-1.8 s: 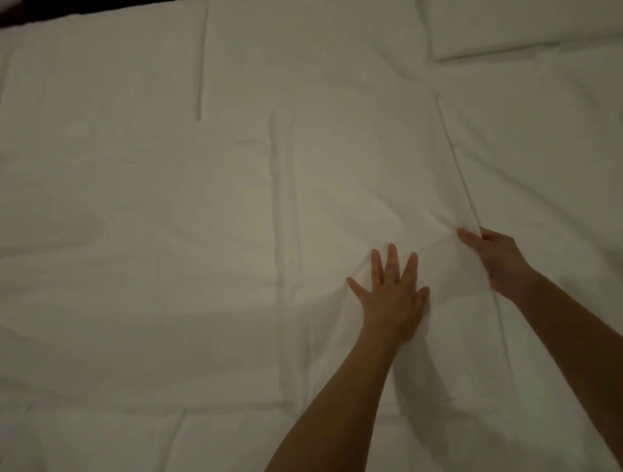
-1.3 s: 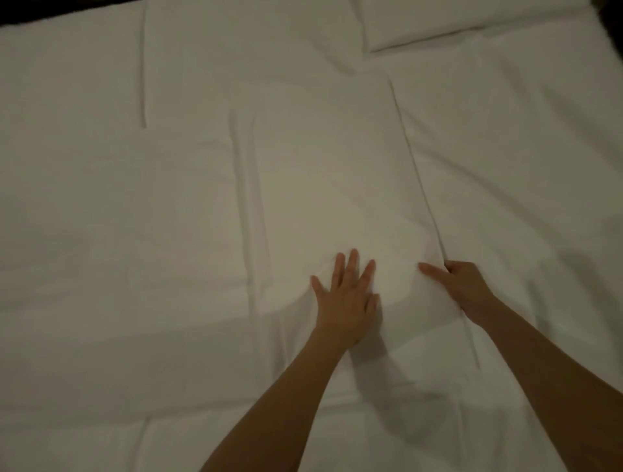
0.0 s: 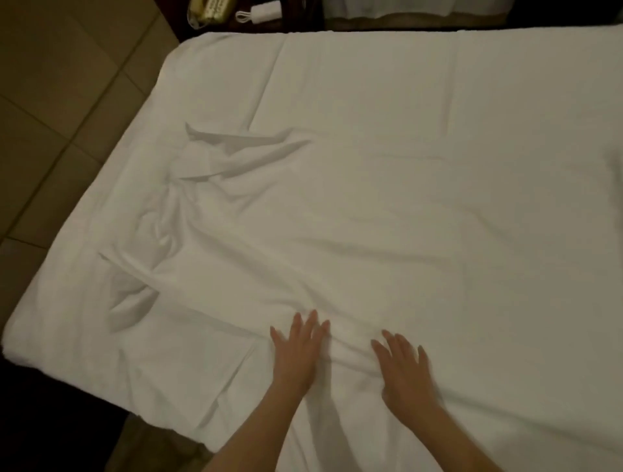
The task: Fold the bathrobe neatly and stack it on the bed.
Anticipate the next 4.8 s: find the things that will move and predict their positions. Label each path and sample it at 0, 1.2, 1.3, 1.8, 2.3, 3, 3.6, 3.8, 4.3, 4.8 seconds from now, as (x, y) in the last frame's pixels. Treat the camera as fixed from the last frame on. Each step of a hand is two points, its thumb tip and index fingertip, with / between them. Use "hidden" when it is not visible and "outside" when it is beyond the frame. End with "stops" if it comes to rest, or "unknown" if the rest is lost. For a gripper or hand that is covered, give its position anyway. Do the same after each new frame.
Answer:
white bathrobe (sheet-like cloth): (409, 258) (388, 257) (380, 255) (349, 251) (361, 233) (371, 224) (406, 256) (431, 255) (437, 262) (397, 257)
left hand: (300, 375)/(316, 348) (298, 313)/(295, 296) (291, 304)/(290, 287) (321, 206)/(323, 190) (337, 162)/(330, 149) (332, 214)/(335, 195) (354, 327)/(352, 291) (341, 363)/(355, 313) (318, 358)/(318, 362) (285, 353)/(292, 341)
right hand: (396, 407)/(379, 352) (370, 326)/(371, 313) (363, 321)/(366, 313) (394, 209)/(402, 196) (402, 165)/(412, 148) (413, 200)/(431, 184) (450, 337)/(470, 315) (455, 385)/(467, 361) (467, 388)/(470, 388) (429, 374)/(434, 376)

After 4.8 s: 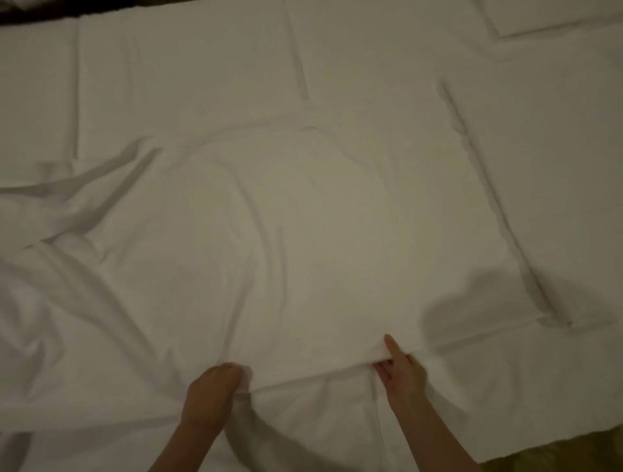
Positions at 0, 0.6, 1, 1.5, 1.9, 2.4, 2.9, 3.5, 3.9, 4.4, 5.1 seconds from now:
white bathrobe (sheet-like cloth): (311, 243) (244, 262) (190, 281) (178, 269) (227, 276) (250, 266) (170, 278) (82, 273) (54, 282) (44, 279) (85, 272)
left hand: (237, 396)/(240, 380) (143, 411)/(134, 412) outside (173, 357)/(180, 346) (81, 360)/(54, 367) (128, 328)/(130, 333) outside outside outside outside outside
right hand: (379, 340)/(384, 339) (260, 382)/(259, 380) (66, 424)/(63, 439) (87, 289)/(122, 253) (221, 241)/(229, 246) (242, 256)/(262, 239) (141, 253)/(161, 230) (37, 292)/(46, 280) (41, 198)/(26, 161) (29, 182)/(33, 193) (59, 198)/(78, 175)

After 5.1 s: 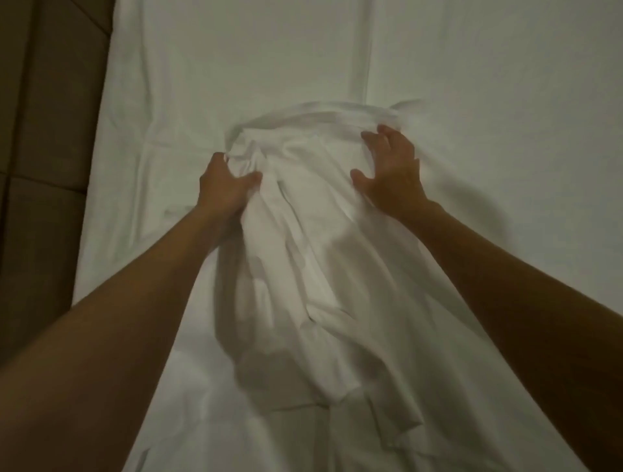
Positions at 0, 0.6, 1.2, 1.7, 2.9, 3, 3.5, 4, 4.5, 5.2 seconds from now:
white bathrobe (sheet-like cloth): (360, 272) (380, 269) (387, 261) (389, 281) (376, 292) (373, 298) (366, 299) (342, 275) (334, 260) (335, 260)
left hand: (262, 171)/(236, 157) (223, 203)/(174, 168) (234, 322)/(222, 316) (106, 340)/(102, 320) (180, 392)/(143, 335) (193, 355)/(155, 303) (191, 272)/(174, 268) (252, 144)/(216, 114) (245, 129)/(216, 116) (269, 101)/(252, 59)
right hand: (352, 171)/(365, 140) (339, 193)/(350, 155) (354, 317)/(380, 286) (292, 379)/(294, 368) (311, 433)/(322, 403) (300, 422)/(312, 389) (320, 261)/(323, 228) (355, 139)/(368, 101) (348, 103)/(352, 106) (352, 93)/(357, 59)

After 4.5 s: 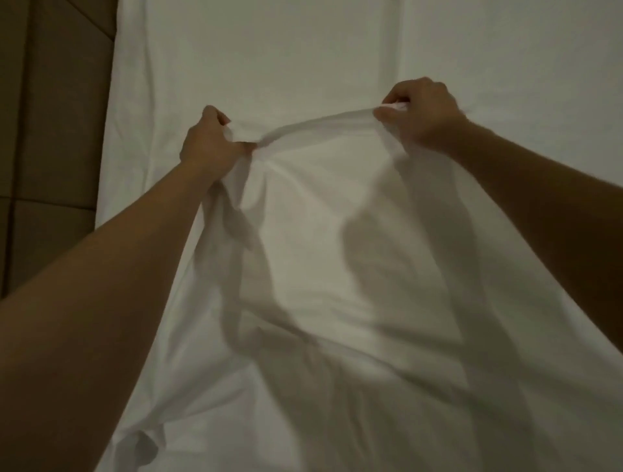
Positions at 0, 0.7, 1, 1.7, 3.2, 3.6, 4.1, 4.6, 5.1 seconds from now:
white bathrobe (sheet-like cloth): (360, 282) (359, 282) (365, 290) (415, 264) (407, 268) (384, 288) (391, 294) (539, 262) (539, 262)
left hand: (259, 138)/(228, 124) (286, 107)/(265, 60) (351, 265)/(346, 229) (453, 456)/(413, 380) (400, 366)/(381, 320) (406, 216)/(387, 176) (411, 154)/(387, 114) (460, 295)/(434, 251) outside
right hand: (376, 104)/(380, 107) (382, 94)/(388, 53) (370, 254)/(375, 216) (520, 421)/(521, 372) (454, 386)/(465, 337) (452, 236)/(467, 189) (454, 162)/(479, 110) (533, 326)/(535, 279) outside

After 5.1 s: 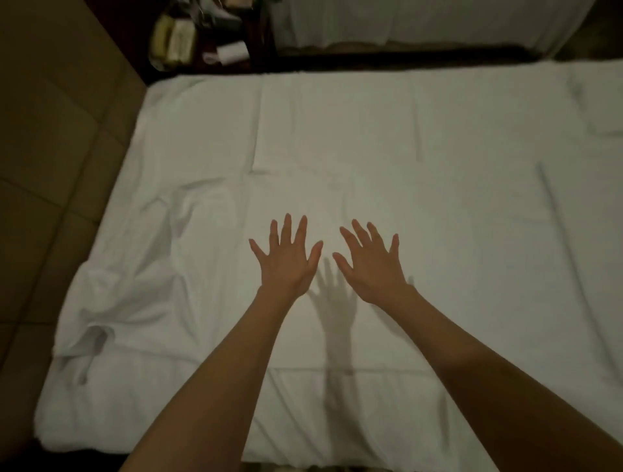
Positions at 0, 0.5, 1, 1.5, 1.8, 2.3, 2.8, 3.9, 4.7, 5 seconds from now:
white bathrobe (sheet-like cloth): (350, 272) (350, 272) (350, 272) (350, 272) (350, 272) (350, 272) (350, 272) (559, 252) (425, 265) (426, 266)
left hand: (317, 240)/(301, 213) (336, 247)/(314, 201) outside outside outside outside outside/(613, 238) outside/(598, 234) (441, 284)/(434, 282) (432, 301)/(425, 301)
right hand: (336, 250)/(344, 221) (383, 284)/(403, 238) outside outside outside outside outside outside (487, 296)/(482, 284) (526, 320)/(524, 319)

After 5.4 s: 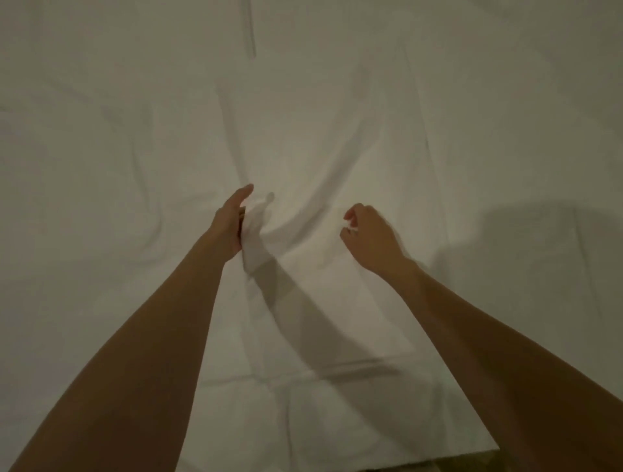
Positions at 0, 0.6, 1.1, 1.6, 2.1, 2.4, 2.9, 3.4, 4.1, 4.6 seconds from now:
white bathrobe (sheet-like cloth): (263, 229) (272, 242) (265, 240) (269, 224) (264, 212) (261, 207) (261, 204) (264, 207) (263, 208) (256, 215)
left hand: (254, 189)/(260, 206) (246, 114)/(246, 117) (262, 163)/(257, 171) (268, 268)/(262, 274) (265, 284)/(254, 290) (275, 295)/(265, 301) (286, 345)/(287, 339) (415, 319)/(403, 315) (416, 339)/(424, 344) (294, 283)/(266, 262)
right hand: (345, 228)/(347, 219) (288, 141)/(293, 109) (292, 155)/(295, 128) (338, 251)/(332, 224) (410, 198)/(421, 194) (409, 188)/(414, 194) (407, 214)/(414, 212) (422, 260)/(425, 262) (426, 243)/(423, 248) (411, 215)/(413, 205)

